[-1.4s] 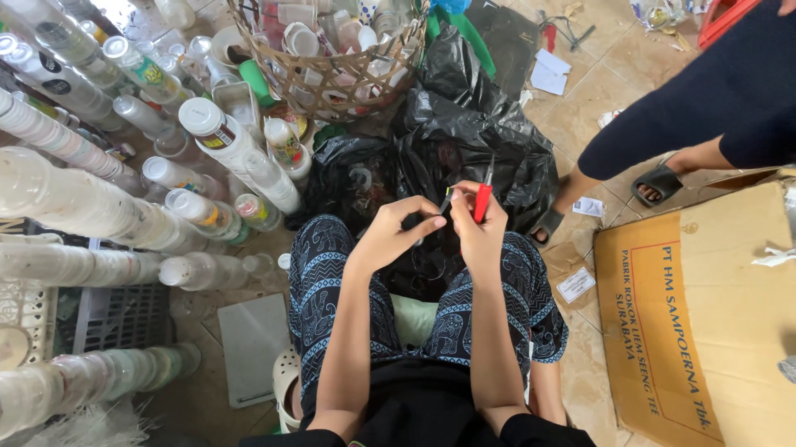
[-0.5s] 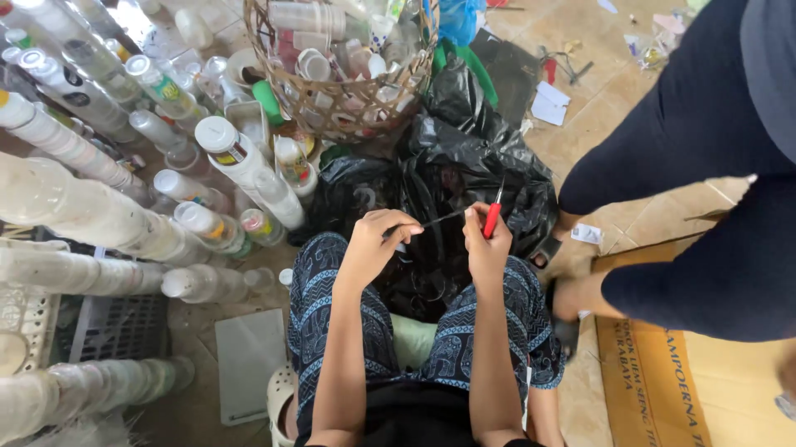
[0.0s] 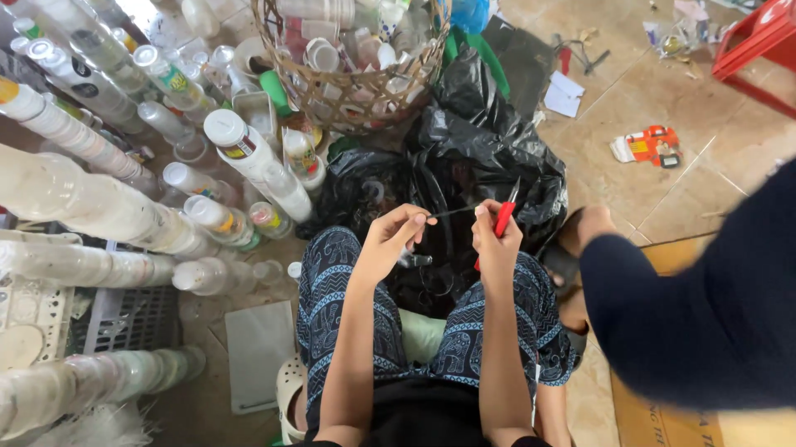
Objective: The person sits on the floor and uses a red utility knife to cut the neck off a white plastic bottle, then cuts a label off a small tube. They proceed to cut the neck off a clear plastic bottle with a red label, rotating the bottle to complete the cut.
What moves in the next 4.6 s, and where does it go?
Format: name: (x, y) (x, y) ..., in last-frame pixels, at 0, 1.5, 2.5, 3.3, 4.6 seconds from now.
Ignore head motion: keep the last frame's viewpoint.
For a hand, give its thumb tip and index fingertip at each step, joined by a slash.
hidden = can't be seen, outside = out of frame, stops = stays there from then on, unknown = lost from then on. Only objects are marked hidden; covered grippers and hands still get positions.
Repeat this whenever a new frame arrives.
red utility knife: (504, 217) (499, 219) (541, 230) (502, 216) (462, 190)
black plastic trash bag: (488, 168) (488, 168) (488, 168) (488, 168) (505, 165)
left hand: (422, 216)/(431, 223) (415, 215)/(417, 217) (400, 200)/(401, 201) (391, 236)/(377, 227) (320, 303)/(327, 291)
right hand: (481, 210)/(480, 208) (477, 215)/(475, 214) (532, 211)/(527, 214) (512, 229)/(508, 225) (460, 195)/(462, 189)

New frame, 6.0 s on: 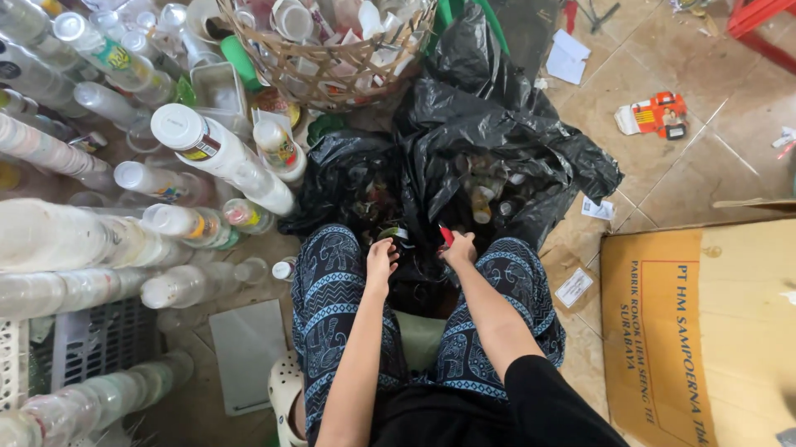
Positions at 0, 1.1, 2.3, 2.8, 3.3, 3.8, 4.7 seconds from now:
red utility knife: (446, 236) (514, 198) (553, 208) (555, 247) (438, 227) (487, 183) (453, 222)
clear plastic cup with red label: hidden (437, 180) (479, 229) (456, 246) (382, 230) (419, 159) (401, 184)
left hand: (388, 243)/(390, 240) (404, 154)/(417, 145) (490, 256)/(478, 165) (477, 265)/(440, 212) (413, 230)/(392, 211) (451, 175)/(409, 133) (409, 173)/(386, 160)
right hand: (436, 256)/(450, 234) (475, 205)/(489, 203) (496, 214)/(522, 206) (513, 246)/(506, 237) (417, 239)/(418, 236) (454, 189)/(451, 191) (440, 229)/(453, 224)

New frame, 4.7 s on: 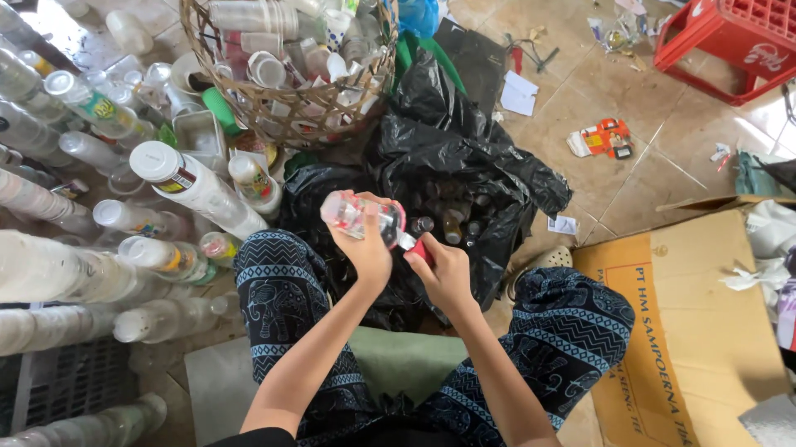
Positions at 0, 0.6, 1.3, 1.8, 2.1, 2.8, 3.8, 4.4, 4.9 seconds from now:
red utility knife: (417, 250) (410, 226) (385, 231) (425, 208) (423, 216) (395, 226) (430, 239) (424, 236) (427, 228)
clear plastic cup with red label: (363, 216) (344, 194) (333, 189) (343, 178) (364, 169) (349, 189) (359, 183) (373, 194) (373, 183)
left hand: (369, 205)/(347, 195) (354, 187)/(319, 184) (346, 174)/(321, 164) (357, 160)/(331, 147) (384, 154)/(360, 149) (372, 172)/(352, 175) (375, 169)/(344, 162) (387, 167)/(359, 163) (391, 167)/(364, 165)
right hand: (404, 256)/(417, 251) (394, 246)/(408, 244) (376, 237)/(384, 244) (412, 214)/(422, 217) (411, 229)/(422, 218) (386, 232)/(396, 241) (413, 249)/(427, 245) (408, 234)/(424, 238) (413, 235)/(429, 240)

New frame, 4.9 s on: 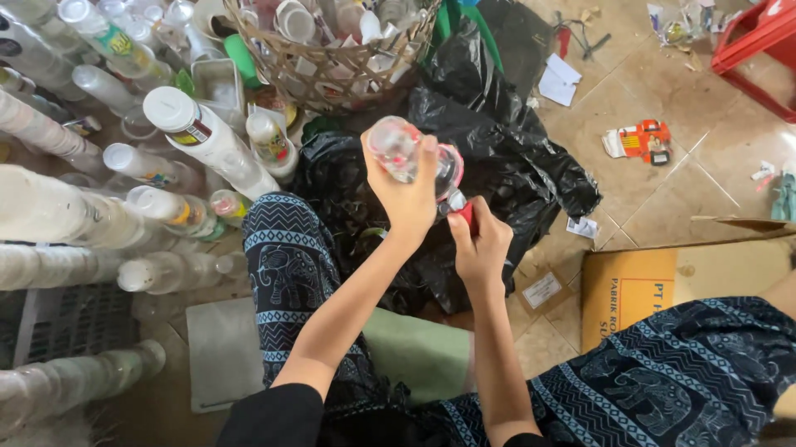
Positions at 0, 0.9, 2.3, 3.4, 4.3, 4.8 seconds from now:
red utility knife: (461, 212) (461, 213) (468, 238) (478, 238) (477, 234) (474, 233)
clear plastic cup with red label: (412, 155) (416, 168) (418, 181) (422, 196) stops
left hand: (435, 140)/(405, 134) (442, 147)/(407, 140) (445, 170)/(410, 152) (449, 192)/(418, 165) (452, 195)/(421, 176) (454, 197)/(423, 180)
right hand: (445, 219)/(461, 226) (451, 215)/(458, 227) (456, 254)/(462, 236) (464, 251)/(473, 239) (465, 246)/(475, 241) (463, 240)/(471, 240)

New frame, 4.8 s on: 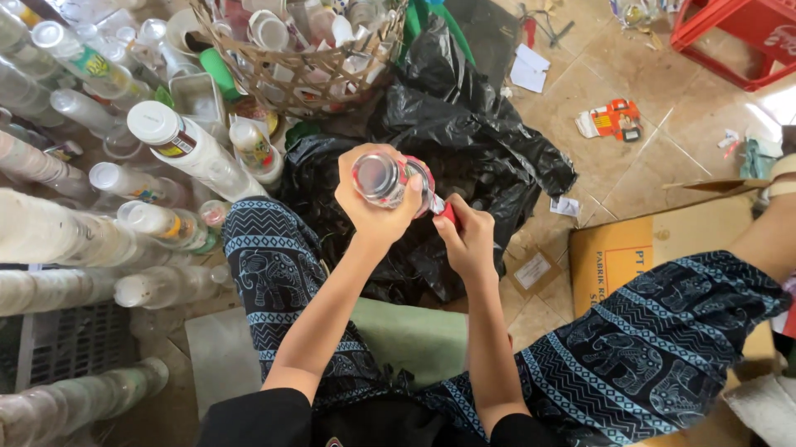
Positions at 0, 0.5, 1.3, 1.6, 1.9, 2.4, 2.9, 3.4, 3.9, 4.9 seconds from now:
red utility knife: (444, 214) (442, 212) (445, 212) (447, 212) (453, 214) (456, 217) (454, 212) (453, 211) (453, 211) (424, 207)
clear plastic cup with red label: (392, 180) (388, 176) (381, 177) (384, 180) (393, 183) (391, 190) (394, 189) (394, 189) (396, 179) (366, 160)
left hand: (418, 177)/(388, 164) (412, 164)/(383, 151) (402, 160)/(372, 148) (405, 163)/(375, 152) (416, 170)/(385, 154) (420, 180)/(385, 161) (421, 181)/(392, 163) (421, 178)/(392, 162) (413, 172)/(385, 140) (386, 147)/(336, 130)
right hand: (434, 221)/(442, 222) (432, 218)/(440, 221) (436, 218)/(442, 224) (439, 216)/(445, 227) (445, 219)/(447, 230) (445, 225)/(452, 233) (444, 220)/(448, 233) (449, 215)/(450, 238) (448, 215)/(451, 233) (406, 216)/(424, 223)

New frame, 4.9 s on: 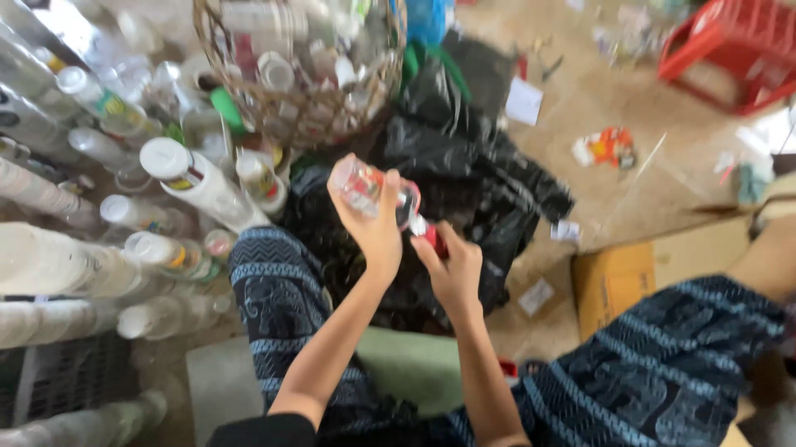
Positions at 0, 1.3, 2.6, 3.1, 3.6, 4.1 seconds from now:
red utility knife: (428, 235) (462, 252) (480, 245) (496, 234) (482, 236) (456, 237)
clear plastic cup with red label: (372, 191) (394, 195) (419, 195) (408, 197) (412, 200) (392, 187)
left hand: (391, 179)/(344, 163) (420, 187)/(376, 162) (446, 207)/(427, 167) (437, 207)/(419, 163) (441, 195)/(414, 154) (425, 185)/(381, 141)
right hand: (410, 243)/(427, 250) (422, 255)/(445, 242) (453, 234)/(449, 239) (472, 226)/(475, 221) (452, 229)/(454, 221) (464, 235)/(445, 231)

